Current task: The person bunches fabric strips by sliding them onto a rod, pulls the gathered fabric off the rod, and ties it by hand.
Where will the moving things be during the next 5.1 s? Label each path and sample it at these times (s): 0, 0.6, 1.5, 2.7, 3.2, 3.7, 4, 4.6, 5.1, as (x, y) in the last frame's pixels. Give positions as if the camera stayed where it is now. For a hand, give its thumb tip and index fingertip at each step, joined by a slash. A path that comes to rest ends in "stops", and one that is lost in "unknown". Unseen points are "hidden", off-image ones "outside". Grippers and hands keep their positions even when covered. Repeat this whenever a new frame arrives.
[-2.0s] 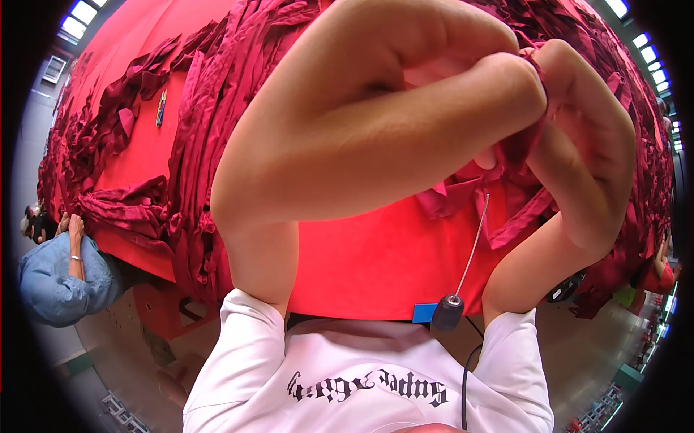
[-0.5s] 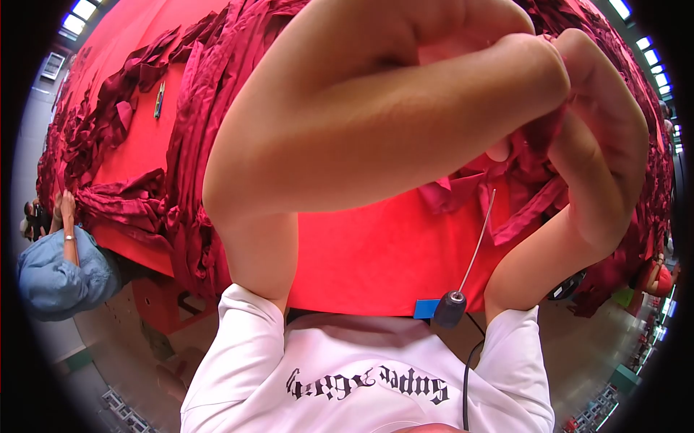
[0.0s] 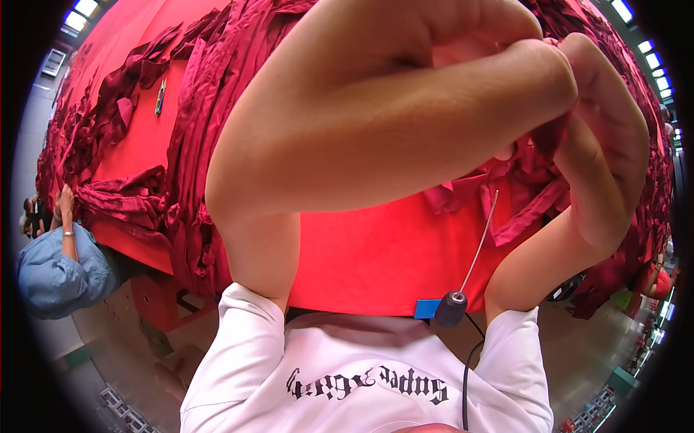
burgundy satin fabric strip: (547, 136) (545, 137) (532, 135) (529, 153) (527, 157) (528, 159) (525, 159) (526, 161) (520, 166)
left hand: (436, 78)/(439, 53) (436, 75)/(438, 52) (435, 70)/(431, 49) (427, 68)/(418, 51) (420, 65)/(409, 52) (418, 65)/(407, 52) (420, 66)/(405, 53) (420, 63)/(404, 54) (409, 64)/(393, 55)
right hand: (564, 135)/(536, 95) (575, 125)/(545, 69) (547, 111)/(530, 54) (542, 84)/(538, 23) (550, 123)/(525, 12) (550, 91)/(541, 20) (543, 111)/(525, 21) (556, 112)/(524, 14) (574, 124)/(532, 17)

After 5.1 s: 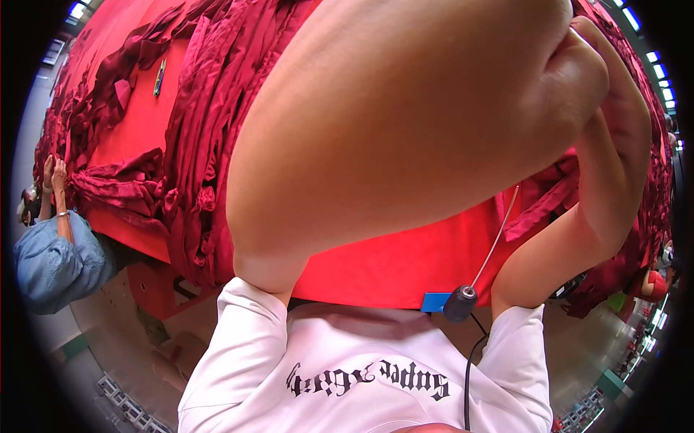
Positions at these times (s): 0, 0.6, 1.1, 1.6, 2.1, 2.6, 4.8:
burgundy satin fabric strip: (564, 167) (563, 167) (536, 147) (543, 150) (542, 149) (528, 145) (514, 140)
left hand: (453, 45)/(434, 35) (460, 46)/(438, 39) (447, 44)/(422, 38) (451, 39)/(424, 35) (460, 40)/(432, 37) (447, 36)/(416, 37) (458, 33)/(417, 41)
right hand: (616, 133)/(583, 21) (612, 124)/(583, 26) (554, 82)/(531, 13) (588, 105)/(554, 12) (586, 105)/(550, 14) (557, 79)/outside (487, 51)/(491, 61)

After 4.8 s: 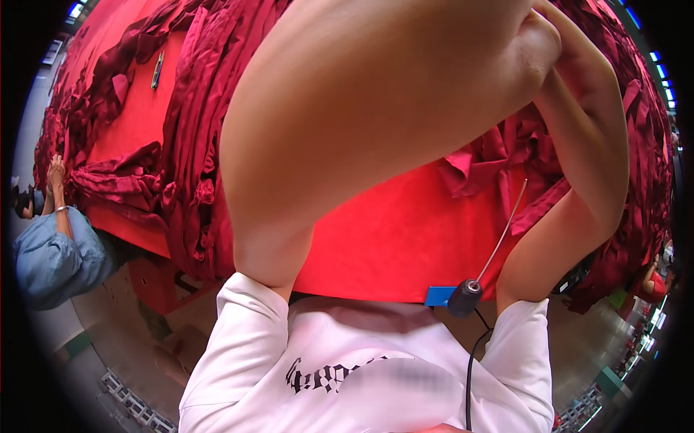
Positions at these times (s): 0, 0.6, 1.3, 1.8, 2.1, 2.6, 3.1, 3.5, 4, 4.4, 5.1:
burgundy satin fabric strip: (527, 130) (547, 138) (545, 135) (534, 133) (523, 129) (522, 131) (524, 130) (526, 131) (523, 130) (515, 125) (499, 123)
left hand: (469, 17)/(425, 25) (486, 16)/(440, 24) (499, 21)/(449, 28) (487, 20)/(436, 30) (476, 17)/(426, 29) (480, 15)/(428, 30) (481, 14)/(427, 31) (489, 17)/(435, 32) (489, 17)/(435, 33) (480, 12)/(426, 31) (475, 16)/(420, 36)
right hand: (499, 36)/(503, 47) (560, 79)/(537, 17) (553, 70)/(541, 35) (519, 49)/(514, 37) (508, 41)/(509, 42) (489, 40)/(494, 46) unknown

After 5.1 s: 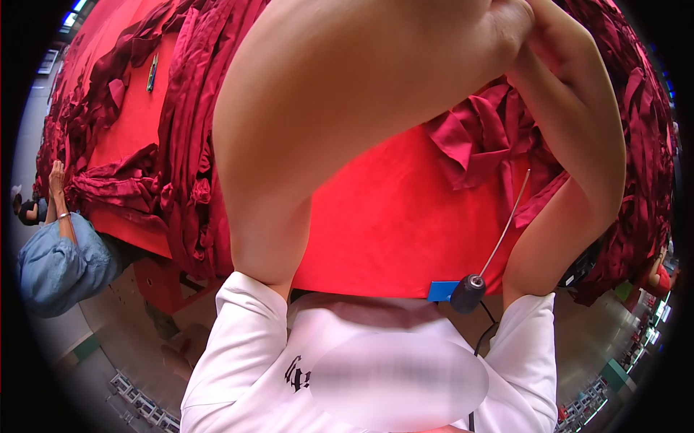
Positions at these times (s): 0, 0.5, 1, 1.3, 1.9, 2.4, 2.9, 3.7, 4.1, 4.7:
burgundy satin fabric strip: (497, 110) (493, 114) (496, 117) (494, 115) (480, 118) (488, 121) (486, 121) stops
left hand: outside/(406, 21) outside/(406, 25) (480, 4)/(418, 28) (482, 8)/(417, 34) (478, 7)/(410, 35) (486, 10)/(419, 39) (485, 10)/(417, 37) unknown
right hand: (478, 18)/(476, 19) (478, 27)/(468, 21) (482, 9)/(482, 15) (480, 9)/(479, 15) (474, 48)/(482, 41) (480, 52)/(490, 42) (479, 52)/(490, 42) (471, 58)/(483, 46) (480, 62)/(493, 48) (479, 63)/(491, 53)

